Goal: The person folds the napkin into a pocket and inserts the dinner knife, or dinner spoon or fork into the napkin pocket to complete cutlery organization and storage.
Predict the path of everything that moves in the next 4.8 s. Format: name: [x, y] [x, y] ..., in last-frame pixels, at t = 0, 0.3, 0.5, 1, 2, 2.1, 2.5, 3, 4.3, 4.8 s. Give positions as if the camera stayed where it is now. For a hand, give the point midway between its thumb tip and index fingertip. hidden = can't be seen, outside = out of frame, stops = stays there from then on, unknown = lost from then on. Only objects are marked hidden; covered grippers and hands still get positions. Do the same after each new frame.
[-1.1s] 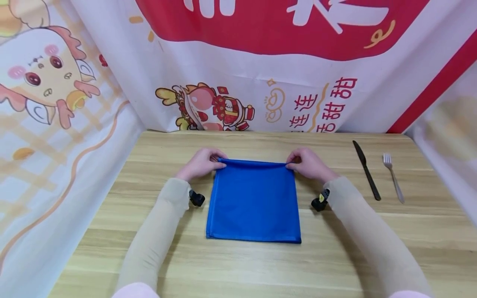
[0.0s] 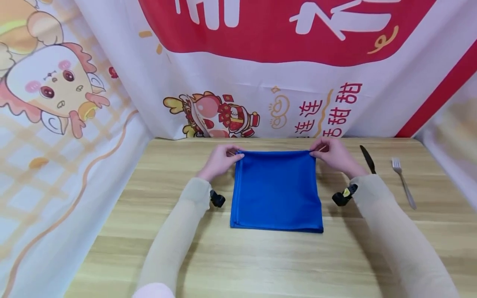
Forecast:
left hand: [240, 152] [242, 149] [241, 149] [240, 151] [243, 192] [243, 198] [243, 217] [242, 219] [239, 222] [239, 222]
right hand: [307, 151] [308, 147] [306, 146] [301, 149] [304, 174] [305, 179] [305, 203] [308, 214] [313, 222] [313, 221]

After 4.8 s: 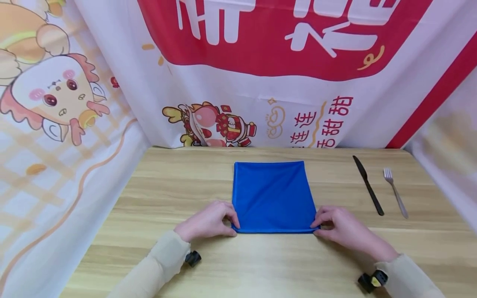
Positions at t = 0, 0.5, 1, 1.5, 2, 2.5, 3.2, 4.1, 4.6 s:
left hand: [235, 230] [238, 230] [237, 230] [240, 219] [247, 162] [242, 162] [242, 164] [234, 173] [231, 190]
right hand: [309, 229] [312, 227] [312, 229] [313, 216] [318, 208] [317, 223] [317, 226] [323, 198] [318, 179]

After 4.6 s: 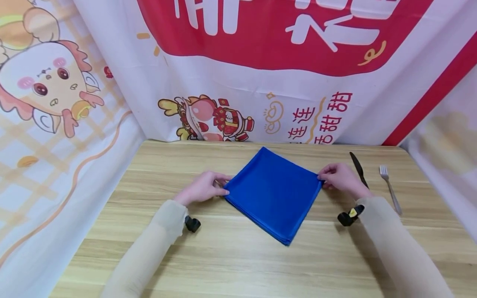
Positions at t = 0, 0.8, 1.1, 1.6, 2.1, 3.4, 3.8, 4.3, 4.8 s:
blue cloth napkin: [274, 194] [268, 188] [267, 187] [267, 186] [267, 186] [266, 186] [266, 185] [266, 185] [268, 189]
left hand: [228, 185] [229, 206] [226, 206] [241, 187] [274, 196] [299, 213] [299, 211] [296, 204] [281, 182]
right hand: [315, 175] [295, 154] [294, 154] [306, 158] [311, 186] [305, 206] [304, 206] [303, 209] [303, 211]

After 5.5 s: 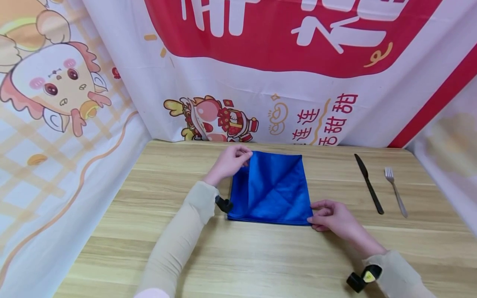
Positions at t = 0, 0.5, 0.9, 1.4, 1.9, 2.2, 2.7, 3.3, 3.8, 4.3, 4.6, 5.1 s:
left hand: [248, 153] [236, 144] [235, 148] [231, 150] [226, 150] [228, 168] [227, 194] [226, 213] [224, 218] [223, 221] [223, 199] [226, 162]
right hand: [305, 211] [305, 212] [306, 211] [311, 200] [317, 161] [312, 152] [300, 148] [293, 152] [294, 155] [294, 155] [296, 148] [280, 153]

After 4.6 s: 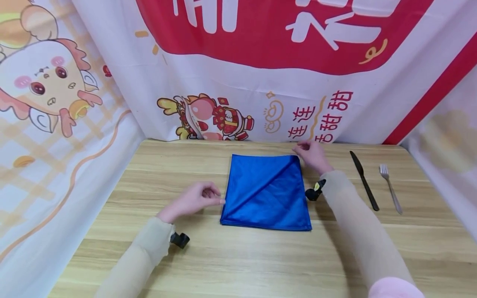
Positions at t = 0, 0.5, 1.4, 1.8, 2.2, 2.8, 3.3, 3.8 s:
left hand: [219, 199] [222, 161] [231, 156] [231, 158] [231, 162] stops
right hand: [291, 146] [276, 151] [223, 216] [218, 220] [217, 223] [220, 224] [225, 231] [233, 226]

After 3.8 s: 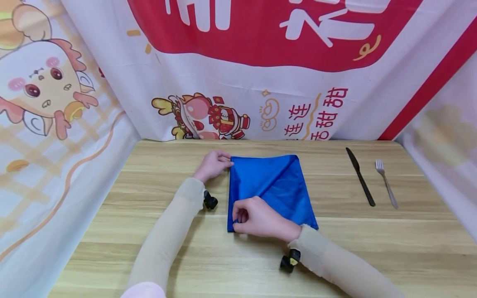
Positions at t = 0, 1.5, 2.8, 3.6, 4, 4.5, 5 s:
blue cloth napkin: [270, 190] [268, 185] [231, 190] [251, 191] [258, 190] stops
left hand: [229, 160] [230, 151] [233, 134] [270, 153] [275, 154] [250, 160] [218, 200]
right hand: [230, 223] [235, 219] [253, 208] [286, 202] [293, 202] [294, 204] [290, 211]

